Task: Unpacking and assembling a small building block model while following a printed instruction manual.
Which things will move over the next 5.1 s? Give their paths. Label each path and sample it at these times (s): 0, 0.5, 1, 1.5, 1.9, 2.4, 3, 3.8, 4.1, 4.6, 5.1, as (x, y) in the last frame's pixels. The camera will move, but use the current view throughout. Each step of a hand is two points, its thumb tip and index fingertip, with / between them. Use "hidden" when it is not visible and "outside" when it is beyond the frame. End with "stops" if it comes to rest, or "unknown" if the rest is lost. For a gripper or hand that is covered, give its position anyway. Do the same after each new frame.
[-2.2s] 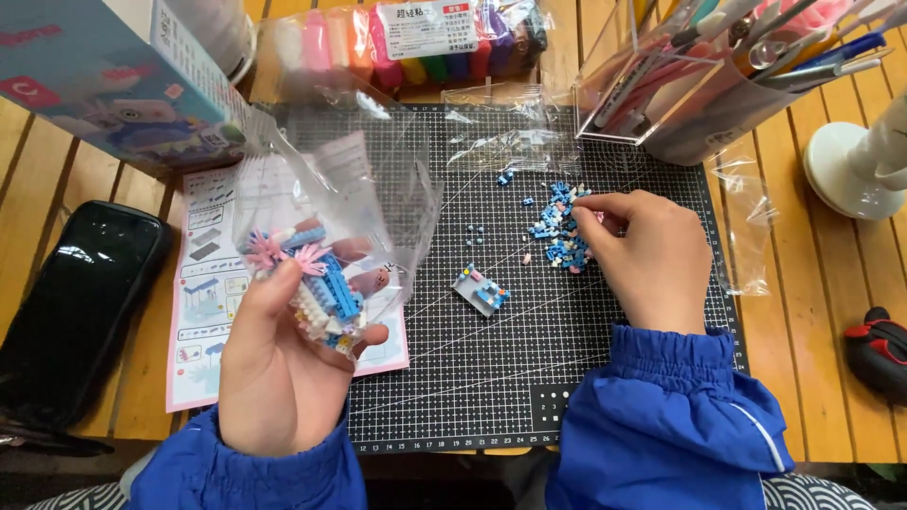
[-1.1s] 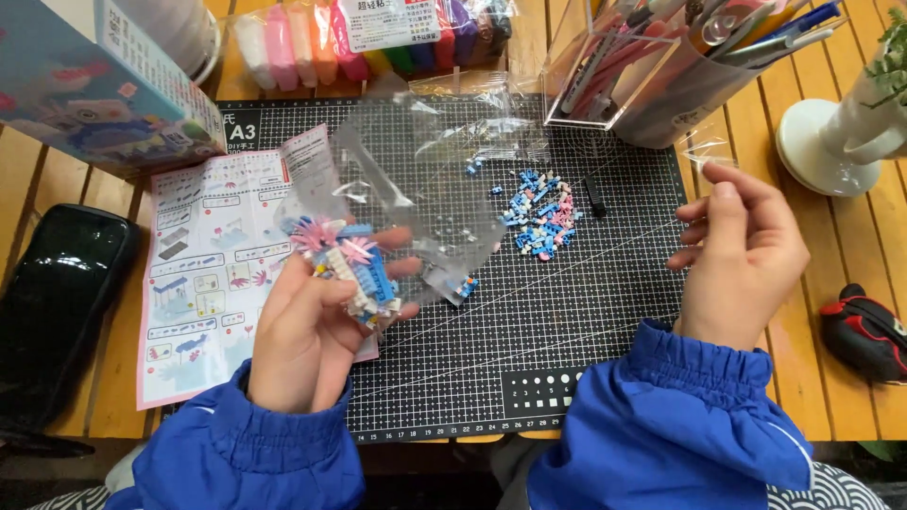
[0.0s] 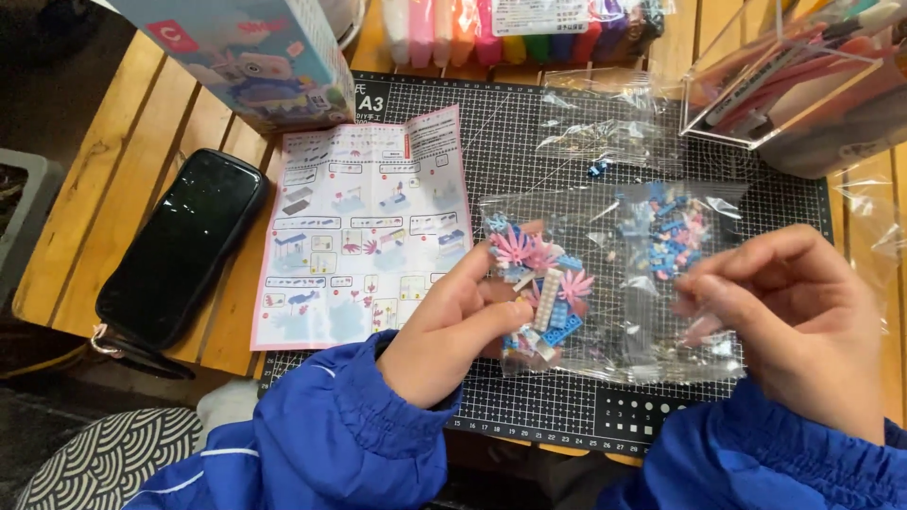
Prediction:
clear plastic bag of building blocks: (595, 283) (601, 286) (609, 300) (589, 281) (587, 276) (579, 278) (577, 278) (572, 269) (566, 267) (558, 266) (552, 265)
left hand: (530, 301)/(539, 222) (512, 283)/(542, 219) (520, 323)/(534, 223) (519, 303)/(516, 221) (514, 293)/(517, 225) (516, 291)/(523, 225) (524, 289)/(523, 230) (498, 295)/(491, 204) (505, 294)/(496, 218) (494, 297)/(484, 210) (497, 307)/(483, 213)
right hand: (699, 281)/(733, 276) (704, 281)/(689, 272) (643, 339)/(615, 280) (602, 269)/(560, 284) (569, 291)/(578, 294) (564, 297)/(551, 295) (558, 302)/(554, 296) (550, 300)/(546, 299) (541, 303)/(540, 291) (532, 302)/(522, 304) (537, 312)/(539, 302)

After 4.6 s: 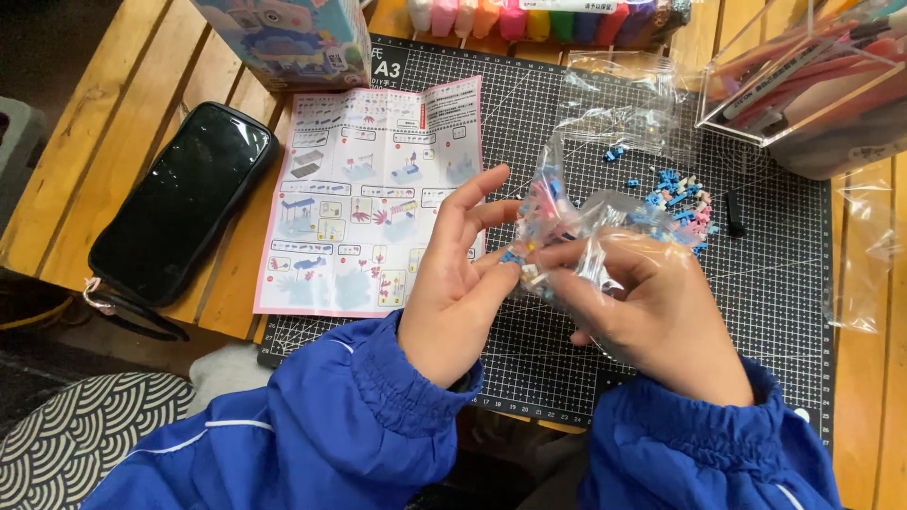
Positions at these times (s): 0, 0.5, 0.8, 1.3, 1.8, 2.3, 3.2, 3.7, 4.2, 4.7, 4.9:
clear plastic bag of building blocks: (578, 238) (571, 238) (576, 232) (615, 216) (612, 216) (611, 217) (615, 222) (617, 220) (606, 225) (592, 251) (589, 264)
pink-bordered instruction sheet: (373, 200) (373, 200) (373, 200) (373, 200) (373, 200) (392, 195) (407, 180) (414, 178) (408, 180) (397, 205) (397, 205)
left hand: (511, 266)/(508, 176) (513, 276)/(507, 180) (506, 266)/(499, 175) (473, 265)/(483, 181) (281, 220)/(248, 191) (289, 227)/(271, 190) (285, 229)/(261, 214) (284, 231)/(259, 218) (282, 229)/(263, 218) (361, 224)/(332, 175) (508, 284)/(510, 227)
right hand: (549, 273)/(537, 276) (550, 286)/(551, 276) (563, 276)/(564, 265) (620, 246)/(612, 243) (619, 249)/(617, 238) (619, 251)/(620, 236) (619, 250)/(622, 240) (621, 251)/(623, 240) (619, 255)/(622, 242) (584, 269)/(587, 271) (580, 286)/(583, 289)

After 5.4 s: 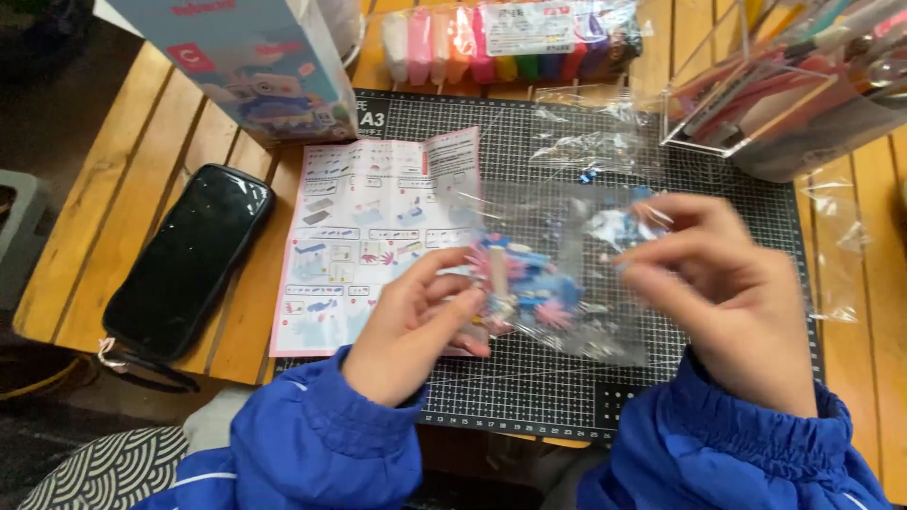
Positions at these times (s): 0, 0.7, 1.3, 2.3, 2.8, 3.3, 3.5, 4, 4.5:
clear plastic bag of building blocks: (546, 276) (446, 201) (422, 193) (419, 184) (436, 194) (458, 206) (515, 239) (543, 292) (535, 284)
left hand: (479, 298)/(481, 257) (405, 251)/(392, 215) (390, 246)/(377, 209) (391, 238)/(377, 201) (396, 245)/(382, 208) (416, 254)/(401, 217) (448, 280)/(448, 236) (459, 334)/(485, 262) (460, 315)/(474, 244)
right hand: (628, 272)/(624, 264) (614, 217)/(618, 216) (547, 230)/(560, 222) (520, 226)/(529, 219) (676, 211)/(676, 218) (721, 201)/(711, 193) (611, 266)/(588, 263) (554, 312)/(530, 319) (530, 296)/(504, 295)

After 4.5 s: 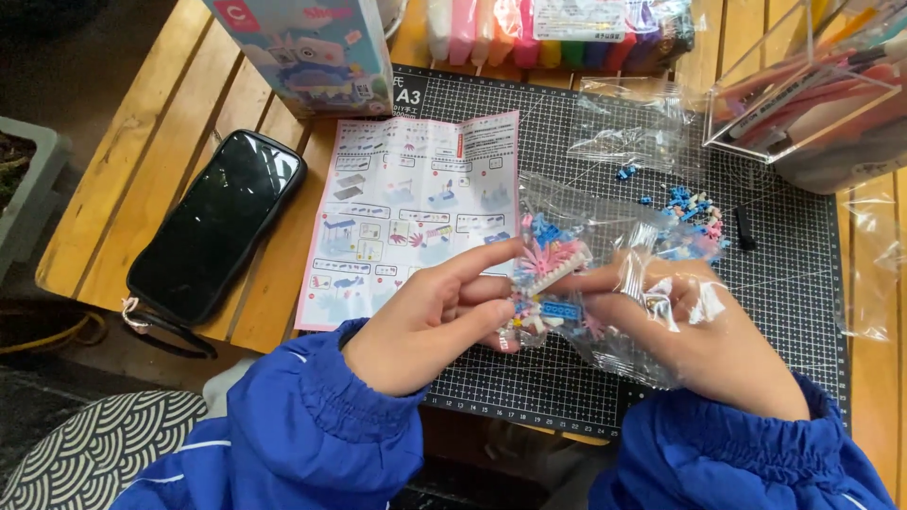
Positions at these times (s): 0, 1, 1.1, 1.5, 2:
left hand: (509, 305)/(523, 234) (516, 287)/(521, 231) stops
right hand: (583, 292)/(551, 289) (567, 300)/(565, 297) (570, 293)/(578, 297) (568, 303)/(569, 297) (563, 302)/(574, 300)

